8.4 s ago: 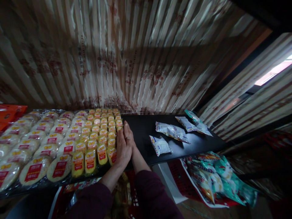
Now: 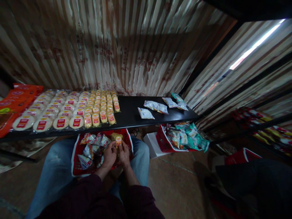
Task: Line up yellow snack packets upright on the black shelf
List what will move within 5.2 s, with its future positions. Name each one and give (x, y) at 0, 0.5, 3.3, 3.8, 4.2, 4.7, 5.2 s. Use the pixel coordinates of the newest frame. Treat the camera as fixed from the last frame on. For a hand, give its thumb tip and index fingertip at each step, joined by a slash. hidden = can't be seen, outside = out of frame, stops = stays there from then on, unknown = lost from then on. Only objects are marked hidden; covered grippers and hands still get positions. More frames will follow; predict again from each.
yellow snack packet with red label: (119, 142) (123, 136) hidden hidden hidden (118, 110) (117, 110)
left hand: (113, 148)/(116, 143) (118, 143)/(121, 137) (125, 112)/(125, 109) (129, 112)/(127, 108) unknown
right hand: (120, 145)/(120, 141) (126, 140)/(126, 136) (121, 110)/(118, 108) (122, 108)/(119, 107) (123, 109)/(120, 107) (124, 113)/(122, 112) (119, 121)/(115, 119)

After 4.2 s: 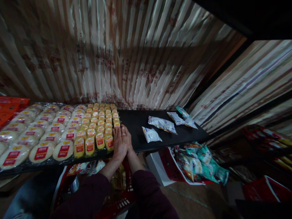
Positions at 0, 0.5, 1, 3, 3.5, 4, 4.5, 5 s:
yellow snack packet with red label: hidden hidden hidden hidden (99, 186) (94, 203) (94, 199) (93, 194)
right hand: (123, 130)/(120, 126) (125, 137)/(122, 133) (118, 150)/(114, 146) unknown

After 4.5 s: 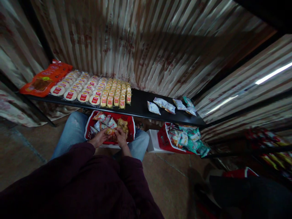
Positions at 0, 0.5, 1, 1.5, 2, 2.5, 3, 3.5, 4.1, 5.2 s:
yellow snack packet with red label: (110, 132) (109, 129) (113, 126) (115, 127) (114, 126) (113, 126) (112, 125) (112, 126) (112, 128) (125, 123)
left hand: (107, 129)/(110, 130) (105, 125)/(107, 128) (112, 128)/(111, 127) (114, 128)/(113, 127) (115, 131)/(114, 127) (116, 130)/(114, 127) (112, 131)/(112, 128) (110, 131)/(112, 129) (110, 131)/(112, 129) (121, 130)/(123, 124)
right hand: (115, 131)/(115, 129) (114, 131)/(114, 130) (115, 131)/(115, 130) (116, 131)/(116, 129) (115, 131)/(117, 129) (117, 130)/(116, 129) (117, 131)/(116, 129) (117, 129)/(117, 128) (117, 128)/(116, 127) (124, 127)/(126, 123)

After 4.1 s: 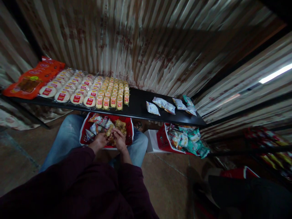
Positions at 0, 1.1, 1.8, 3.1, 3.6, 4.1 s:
yellow snack packet with red label: (109, 131) (122, 126) (130, 105) (127, 103) stops
left hand: (107, 134)/(109, 132) (119, 133)/(120, 126) (128, 112)/(131, 108) (130, 110)/(130, 106) stops
right hand: (115, 132)/(113, 130) (122, 130)/(124, 125) (131, 109)/(131, 105) (131, 105)/(130, 103) (132, 99)/(128, 98) (134, 96)/(131, 96)

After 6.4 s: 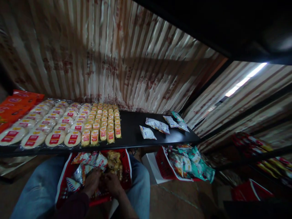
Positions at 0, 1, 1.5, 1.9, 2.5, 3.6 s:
yellow snack packet with red label: hidden (101, 177) (101, 176) (97, 176) (94, 181) (95, 178)
left hand: (99, 171)/(102, 172) (97, 185)/(97, 179) (104, 185)/(102, 183) (97, 181)/(98, 179) (91, 180)/(96, 176) (92, 180)/(96, 174)
right hand: (107, 180)/(102, 181) (107, 174)/(109, 169) (105, 177)/(106, 173) (102, 181)/(101, 174) stops

